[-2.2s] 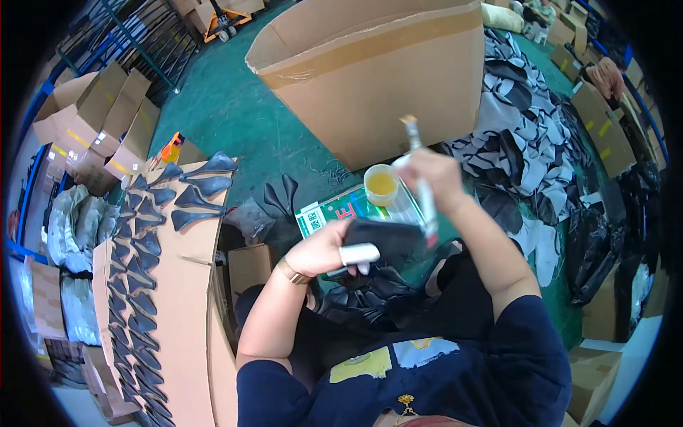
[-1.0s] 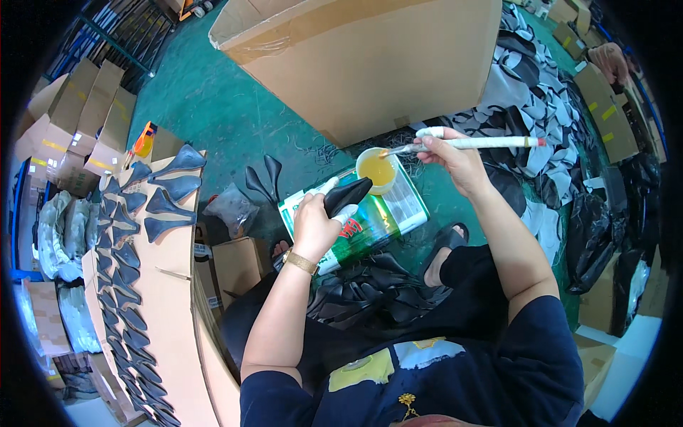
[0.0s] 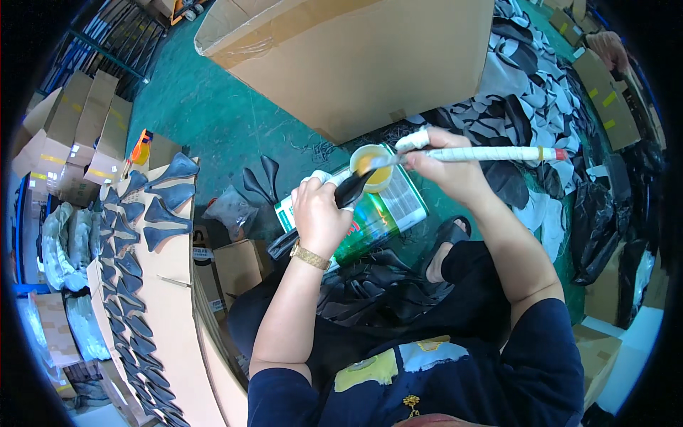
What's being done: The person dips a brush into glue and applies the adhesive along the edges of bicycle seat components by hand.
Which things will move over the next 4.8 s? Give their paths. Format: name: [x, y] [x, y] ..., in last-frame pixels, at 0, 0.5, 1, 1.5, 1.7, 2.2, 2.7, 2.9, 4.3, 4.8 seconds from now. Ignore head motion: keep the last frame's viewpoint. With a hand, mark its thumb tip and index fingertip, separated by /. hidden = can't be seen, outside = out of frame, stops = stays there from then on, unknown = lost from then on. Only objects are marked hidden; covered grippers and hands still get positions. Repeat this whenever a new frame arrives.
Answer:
white glue brush with red end: [470, 155] [470, 158] [472, 143] [455, 176] [457, 173] [472, 157] [453, 163] [466, 147] [414, 228] [439, 149]
black forked bicycle saddle pad: [339, 199] [336, 195] [334, 184] [324, 192] [323, 193] [325, 185] [322, 181] [325, 207] [309, 194] [265, 192]
left hand: [354, 197]/[340, 184] [347, 196]/[338, 179] [349, 196]/[337, 177] [330, 194]/[326, 171] [324, 197]/[326, 170] [337, 191]/[326, 171] [332, 190]/[325, 173] [308, 182]/[324, 194] [282, 171]/[306, 177] [273, 201]/[251, 192]
right hand: [413, 156]/[405, 148] [420, 154]/[412, 145] [438, 135]/[428, 123] [417, 176]/[406, 164] [414, 171]/[406, 161] [432, 151]/[425, 137] [408, 168]/[399, 164] [433, 137]/[422, 123] [372, 256]/[360, 243] [397, 166]/[396, 156]

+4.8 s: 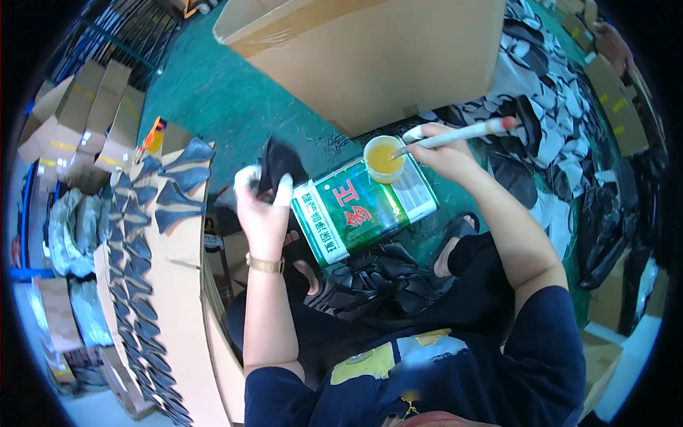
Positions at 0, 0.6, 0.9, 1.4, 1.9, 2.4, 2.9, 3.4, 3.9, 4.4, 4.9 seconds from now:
white glue brush with red end: [454, 136] [461, 121] [474, 120] [473, 117] [451, 139] [454, 152] [465, 167] [497, 127] [461, 151] [459, 142] [451, 149]
black forked bicycle saddle pad: [280, 169] [327, 186] [325, 179] [324, 170] [323, 157] [329, 151] [332, 147] [328, 150] [319, 142] [382, 124] [335, 146]
left hand: [287, 178]/[265, 169] [305, 206]/[296, 195] [306, 204]/[297, 190] [314, 195]/[299, 178] [318, 183]/[301, 167] [333, 172]/[312, 159] [334, 172]/[314, 161] [326, 178]/[304, 167] [301, 168]/[290, 164] [356, 171]/[330, 151] [308, 179]/[310, 157]
right hand: [411, 150]/[411, 141] [421, 124]/[415, 119] [428, 117]/[422, 111] [437, 113]/[428, 107] [418, 143]/[408, 131] [409, 155]/[402, 143] [410, 152]/[405, 140] [448, 110]/[445, 101] [411, 143]/[397, 132] [402, 122]/[407, 139] [407, 132]/[390, 149]

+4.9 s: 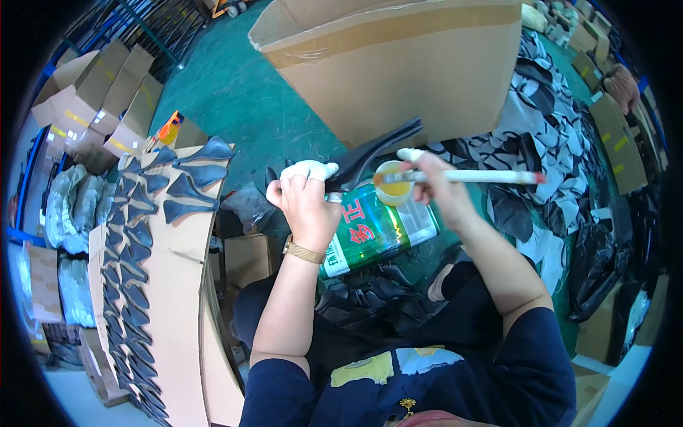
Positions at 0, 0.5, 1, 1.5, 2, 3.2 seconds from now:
white glue brush with red end: [459, 176] [463, 192] [450, 173] [466, 157] [466, 162] [487, 163]
black forked bicycle saddle pad: [354, 162] [349, 168] [351, 173] [353, 177] stops
left hand: [325, 190]/[331, 169] [324, 197]/[328, 179] [330, 197]/[330, 181] [330, 204]/[330, 187] [339, 202]/[335, 184] [344, 199]/[325, 190]
right hand: [422, 157]/[404, 171] [423, 183]/[415, 173] [415, 181]/[414, 175] [426, 158]/[422, 149] [431, 164]/[425, 156] [452, 153]/[448, 142]

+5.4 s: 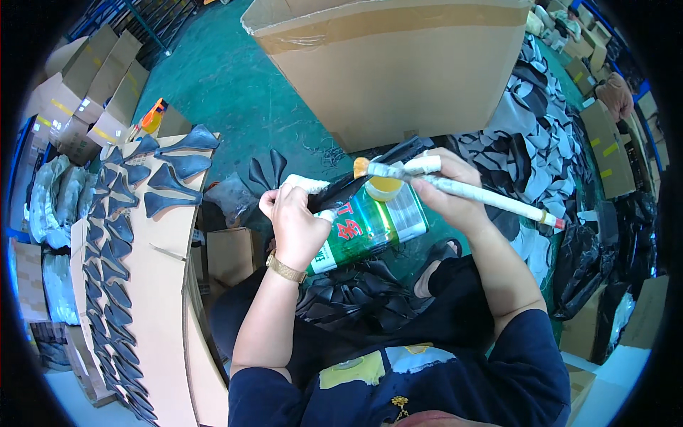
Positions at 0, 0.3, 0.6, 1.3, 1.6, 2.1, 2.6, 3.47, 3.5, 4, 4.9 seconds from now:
white glue brush with red end: [459, 189] [472, 188] [483, 177] [476, 194] [497, 183] [484, 186] [500, 148] [513, 163] [512, 165] [415, 231] [352, 179]
black forked bicycle saddle pad: [352, 184] [347, 187] [350, 181] [344, 184] [345, 181] [339, 182] [337, 172] [330, 170] [329, 170] [317, 222] [322, 227]
left hand: [324, 208]/[320, 193] [313, 214]/[315, 194] [305, 217]/[312, 198] [303, 216]/[310, 197] [304, 216]/[309, 198] [302, 216]/[307, 198] [313, 208]/[295, 197] [311, 205]/[294, 192] [310, 205]/[293, 190] [318, 276]/[338, 240] [323, 243]/[310, 239]
right hand: [422, 174]/[420, 163] [431, 169]/[429, 157] [443, 153]/[441, 141] [452, 158]/[450, 145] [466, 152]/[464, 139] [466, 145]/[465, 131] [488, 132]/[475, 124] [486, 148]/[477, 139] [487, 150]/[478, 141] [365, 244]/[355, 220] [328, 187]/[329, 182]

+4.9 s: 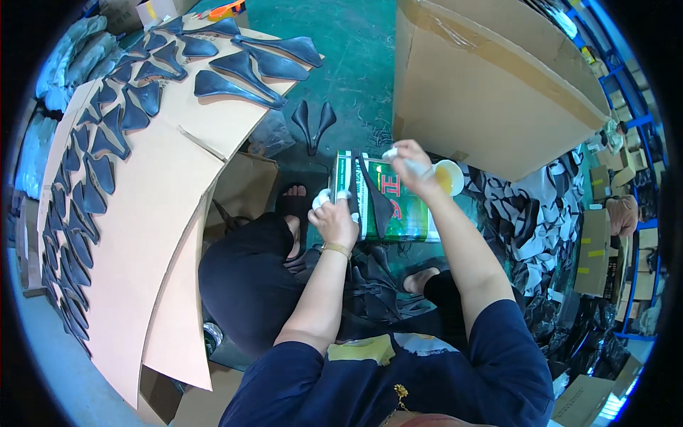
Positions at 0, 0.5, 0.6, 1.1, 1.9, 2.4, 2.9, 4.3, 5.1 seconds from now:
white glue brush with red end: [414, 167] [400, 145] [398, 154] [441, 216] [492, 198] [474, 200] [389, 179] [386, 223] [402, 172]
left hand: [352, 212]/[341, 203] [352, 218]/[349, 211] [358, 217]/[355, 212] [357, 221]/[351, 211] [348, 216]/[342, 199] [332, 199]/[328, 184] [311, 193]/[302, 179] [299, 195]/[295, 175] [310, 200]/[303, 186]
right hand: [389, 163]/[389, 159] [371, 150]/[370, 150] [376, 151]/[375, 147] [414, 213]/[412, 209] [472, 181]/[470, 180] [462, 189]/[457, 185] [366, 172]/[367, 170] [365, 220]/[366, 214] [376, 166]/[376, 161]

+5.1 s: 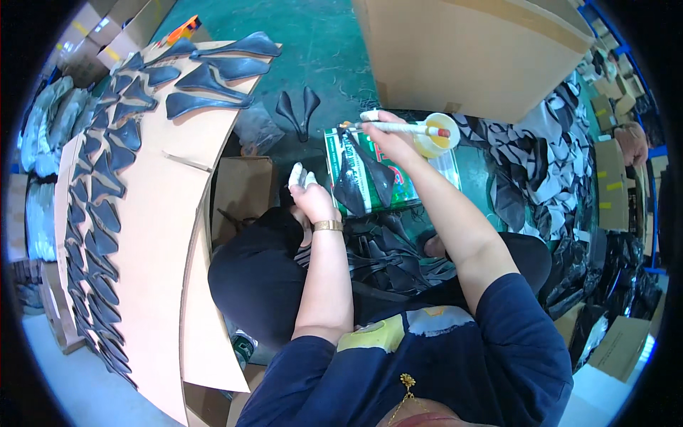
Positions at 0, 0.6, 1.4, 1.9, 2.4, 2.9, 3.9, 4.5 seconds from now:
white glue brush with red end: [393, 127] [385, 146] [396, 199] [414, 213] [416, 180] [439, 187] [414, 149] [440, 198]
left hand: [309, 176]/[299, 165] [306, 178]/[295, 167] [304, 178]/[294, 166] [308, 177]/[298, 165] [345, 188]/[351, 175] stops
right hand: [364, 128]/[364, 122] [358, 152]/[357, 148] [371, 207]/[368, 202] [387, 210]/[384, 203] [393, 176]/[392, 169] [407, 197]/[405, 193] [385, 157]/[382, 152] [417, 192]/[413, 187]

